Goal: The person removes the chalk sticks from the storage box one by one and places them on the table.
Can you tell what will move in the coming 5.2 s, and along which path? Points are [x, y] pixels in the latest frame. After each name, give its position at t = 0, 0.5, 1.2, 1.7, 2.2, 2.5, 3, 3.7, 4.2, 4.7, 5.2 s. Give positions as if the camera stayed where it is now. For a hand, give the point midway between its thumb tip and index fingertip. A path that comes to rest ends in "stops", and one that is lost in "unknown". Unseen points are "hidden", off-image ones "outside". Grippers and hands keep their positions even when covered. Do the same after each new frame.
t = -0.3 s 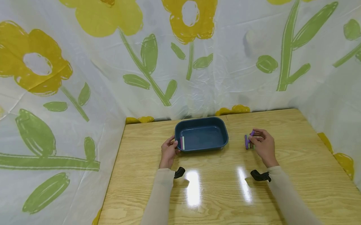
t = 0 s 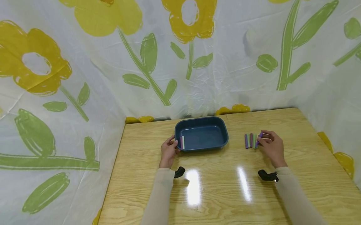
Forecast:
right hand: [260, 135] [264, 136] [263, 135] [244, 130] [215, 129] [199, 133] [186, 134] [181, 137] [181, 139] [182, 142] [183, 137]

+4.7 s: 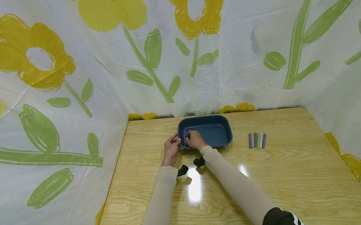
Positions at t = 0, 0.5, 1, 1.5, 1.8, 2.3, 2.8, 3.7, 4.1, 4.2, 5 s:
white chalk stick: [187, 139] [189, 139] [203, 132] [232, 134] [246, 135] [262, 139] [271, 141] [268, 140] stops
right hand: [185, 140] [186, 135] [201, 127] [232, 129] [246, 130] [263, 134] [271, 137] [269, 135] [269, 134] [268, 133] [237, 126]

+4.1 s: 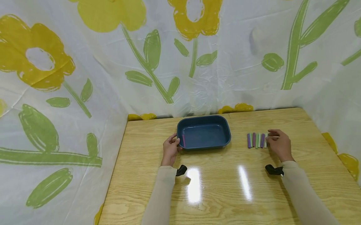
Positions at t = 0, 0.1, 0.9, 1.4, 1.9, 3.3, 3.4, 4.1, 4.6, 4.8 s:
right hand: [267, 134] [266, 133] [235, 126] [215, 126] [196, 130] [183, 136] [183, 136] [182, 138] stops

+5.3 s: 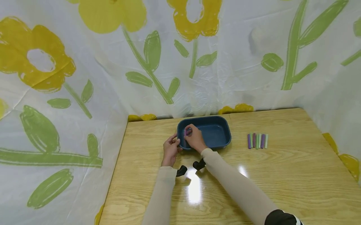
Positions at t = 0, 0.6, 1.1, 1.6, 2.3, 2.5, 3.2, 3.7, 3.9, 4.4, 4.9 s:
magenta chalk stick: [186, 136] [207, 131] [233, 133] [255, 137] [271, 141] [273, 142] [271, 141] stops
right hand: [184, 133] [206, 127] [233, 129] [256, 133] [273, 137] [275, 139] [271, 137] [271, 137] [270, 138] [272, 139] [277, 139]

